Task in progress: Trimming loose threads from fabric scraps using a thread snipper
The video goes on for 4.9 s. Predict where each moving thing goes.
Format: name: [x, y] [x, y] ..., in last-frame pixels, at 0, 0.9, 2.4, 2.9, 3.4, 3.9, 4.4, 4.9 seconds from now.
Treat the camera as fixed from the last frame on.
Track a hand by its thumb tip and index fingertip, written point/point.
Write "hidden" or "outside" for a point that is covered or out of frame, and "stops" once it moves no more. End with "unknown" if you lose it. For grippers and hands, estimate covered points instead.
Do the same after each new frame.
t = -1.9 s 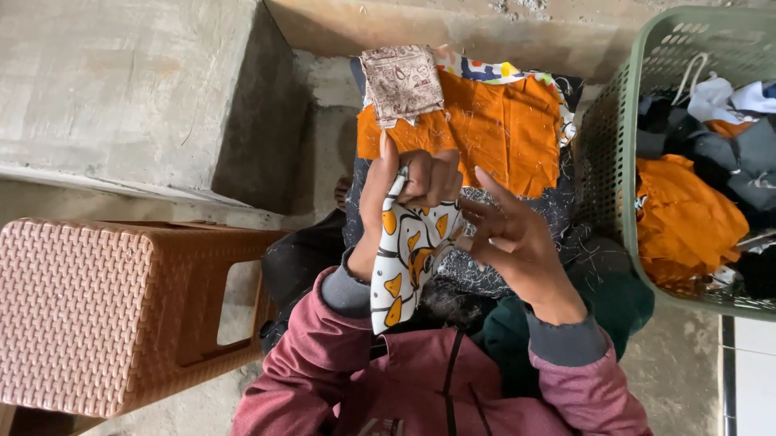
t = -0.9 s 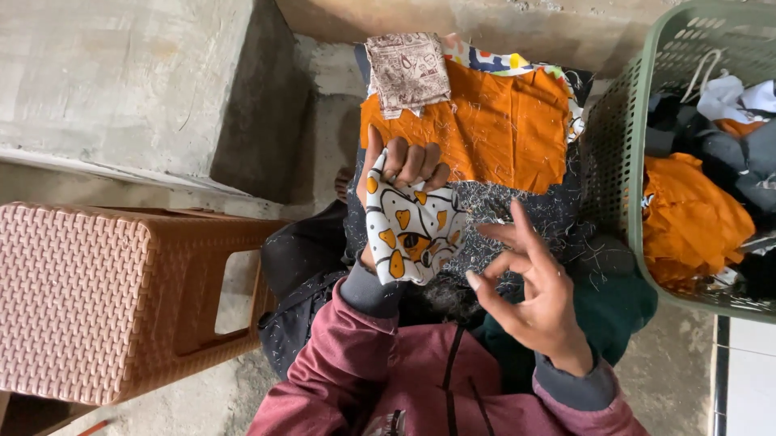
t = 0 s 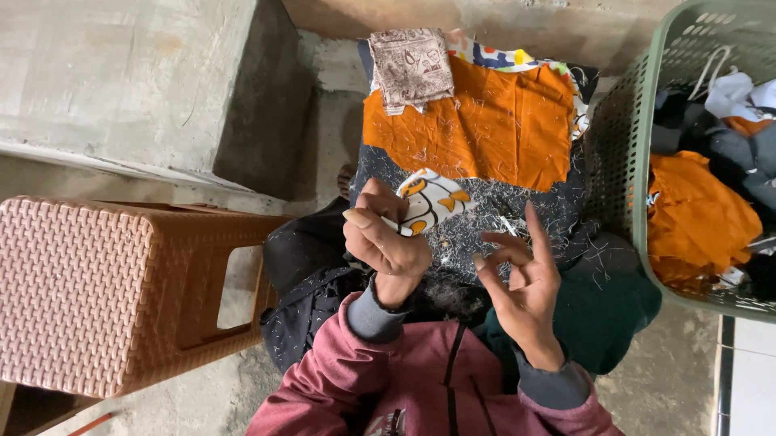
white fabric scrap with orange cartoon print: [429, 201] [460, 212] [440, 195] [437, 184] [443, 134] [417, 71] [410, 73] [410, 73]
orange fabric scrap: [487, 125] [487, 125] [487, 125] [487, 125] [487, 125] [487, 125] [487, 125] [511, 99]
left hand: [349, 219]/[399, 231] [462, 193]/[435, 183] [444, 234]/[440, 201] [429, 213]/[433, 211] [420, 140]/[418, 133] [391, 35]/[382, 41] [446, 137]/[445, 129] [462, 179]/[461, 164]
right hand: [476, 262]/[528, 205] [516, 177]/[509, 183] [470, 212]/[470, 186] [470, 211]/[464, 205] [461, 98]/[457, 75] [453, 39]/[473, 20] [553, 141]/[570, 144] [554, 169]/[566, 171]

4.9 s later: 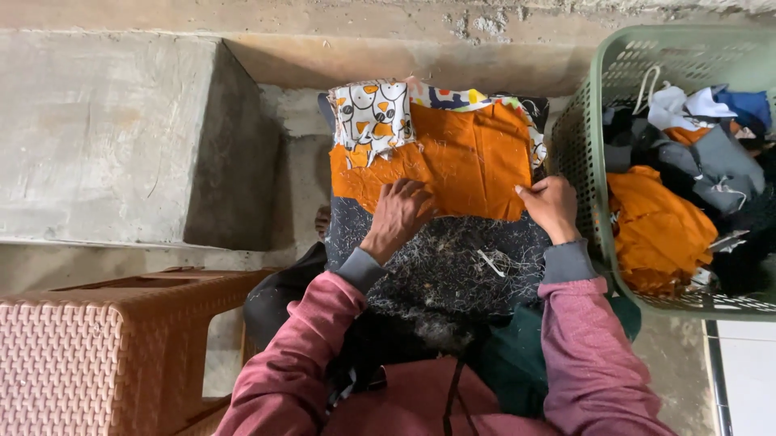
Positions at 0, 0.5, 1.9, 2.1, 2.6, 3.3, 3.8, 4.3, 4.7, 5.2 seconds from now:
orange fabric scrap: [458, 163] [490, 202] hidden hidden hidden outside [446, 405] [339, 326] [349, 338] [374, 399]
black and white thread snipper: [491, 263] [491, 263] [491, 263] [491, 263] [491, 263] [491, 263] [486, 251] [470, 253] [496, 245] [479, 323]
left hand: [434, 212]/[431, 197] [468, 212]/[468, 192] [532, 206]/[505, 244] [510, 237]/[481, 283] [448, 276]/[424, 318] [438, 269]/[418, 298] [396, 235]/[384, 259] [289, 275]/[296, 299] [317, 299]/[319, 317] [491, 339]/[481, 312]
right hand: [520, 190]/[532, 190] [522, 185]/[519, 184] [527, 300]/[528, 230] [493, 293]/[492, 247] [501, 262]/[494, 265] [490, 243]/[498, 240] [476, 241]/[483, 232] [484, 247]/[489, 248] [510, 248]/[518, 250] [501, 319]/[511, 318]

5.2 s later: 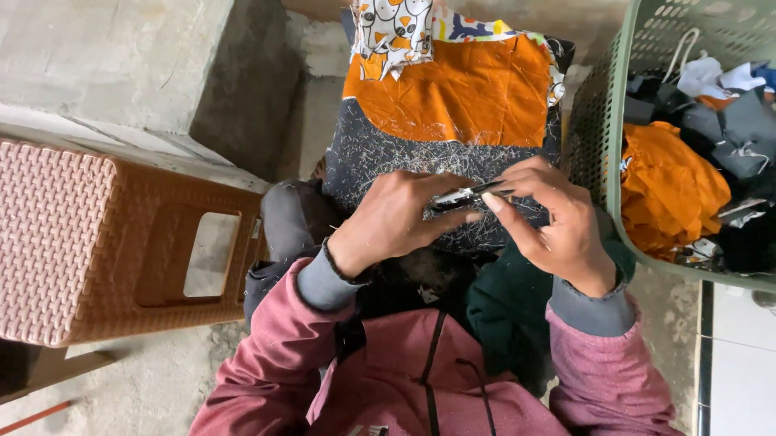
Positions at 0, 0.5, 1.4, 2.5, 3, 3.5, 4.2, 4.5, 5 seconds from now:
orange fabric scrap: [346, 200] [363, 237] [240, 237] [285, 210] [271, 252] [286, 258] [285, 258] stops
black and white thread snipper: [463, 197] [388, 165] hidden hidden [351, 208] [300, 201] stops
left hand: [472, 209]/[467, 185] [416, 189]/[409, 195] [159, 179]/[167, 191] [276, 177]/[273, 183] [369, 232]/[360, 242] [308, 206]/[310, 229] stops
right hand: [486, 198]/[497, 199] [451, 195]/[451, 165] [514, 183]/[514, 179] [511, 201]/[516, 200] [371, 217]/[367, 209] [450, 203]/[447, 201] [399, 189]/[400, 184] [401, 198]/[401, 194] [380, 215]/[382, 216]

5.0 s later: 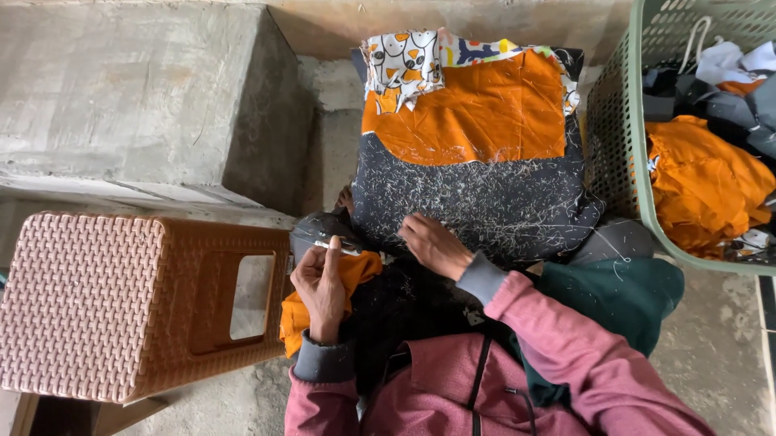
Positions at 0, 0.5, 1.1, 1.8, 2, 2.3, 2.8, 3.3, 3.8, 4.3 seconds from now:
clump of loose white threads: hidden hidden hidden [529, 225] [522, 241] [524, 246] [482, 300] [464, 267] [449, 241] hidden
right hand: [407, 239]/[408, 240] [473, 232]/[493, 203] [518, 230]/[531, 207] [514, 258]/[524, 230] [525, 253]/[522, 241] [525, 259]/[526, 257] [492, 294]/[490, 295] [535, 260]/[534, 243] [449, 266]/[445, 263] [457, 261]/[459, 261]

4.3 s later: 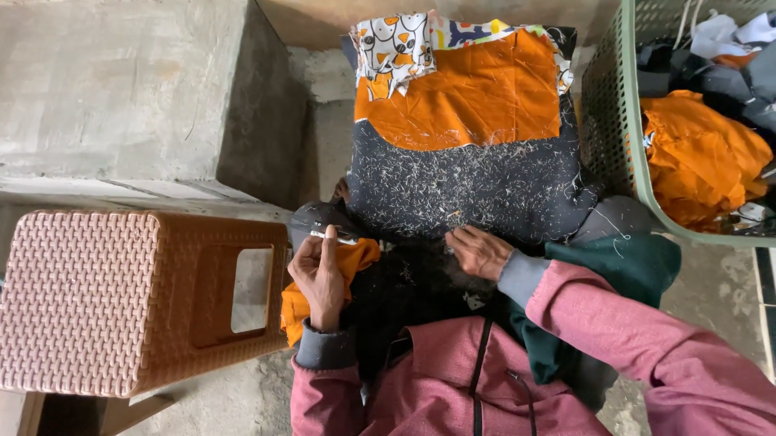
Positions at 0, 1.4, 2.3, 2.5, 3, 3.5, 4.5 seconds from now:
right hand: [454, 247]/[456, 247] [488, 234]/[484, 223] [449, 222]/[449, 225] [435, 224]/[433, 211] [442, 210]/[445, 199] [433, 220]/[440, 202] [427, 214]/[433, 188]

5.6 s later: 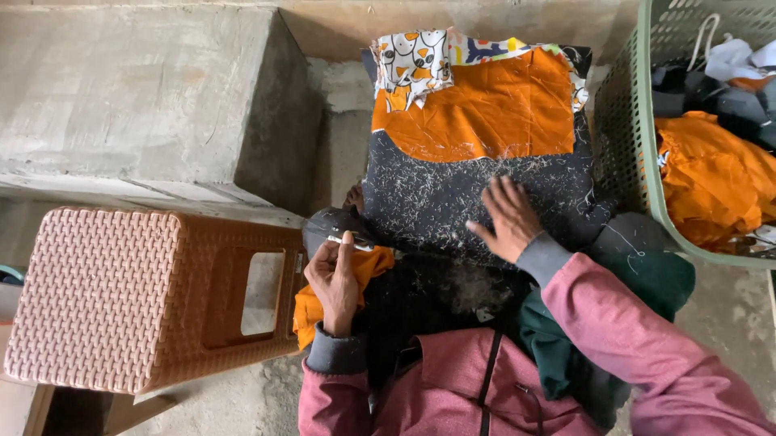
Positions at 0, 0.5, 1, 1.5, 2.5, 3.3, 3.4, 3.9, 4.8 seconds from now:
orange fabric scrap: [335, 291] [335, 291] [336, 292] [334, 296] [463, 251] [491, 235] [490, 231] [470, 194] [470, 122]
black and white thread snipper: [346, 241] [346, 240] [347, 239] [360, 234] [523, 203] [592, 227] [587, 227] [576, 247] [727, 78]
left hand: [346, 233]/[353, 252] [350, 234]/[355, 253] [350, 232]/[357, 253] [375, 234]/[379, 253] [506, 210]/[532, 212] [506, 212]/[500, 222] [503, 200]/[496, 210] [455, 117]/[455, 153] [361, 31]/[323, 104]
right hand: [466, 227]/[481, 197] [468, 232]/[483, 201] [503, 221]/[525, 191] [486, 249]/[482, 242] [504, 223]/[493, 219] [523, 216]/[540, 212] [515, 225]/[534, 224] [515, 261]/[530, 267] [634, 84]/[635, 78]

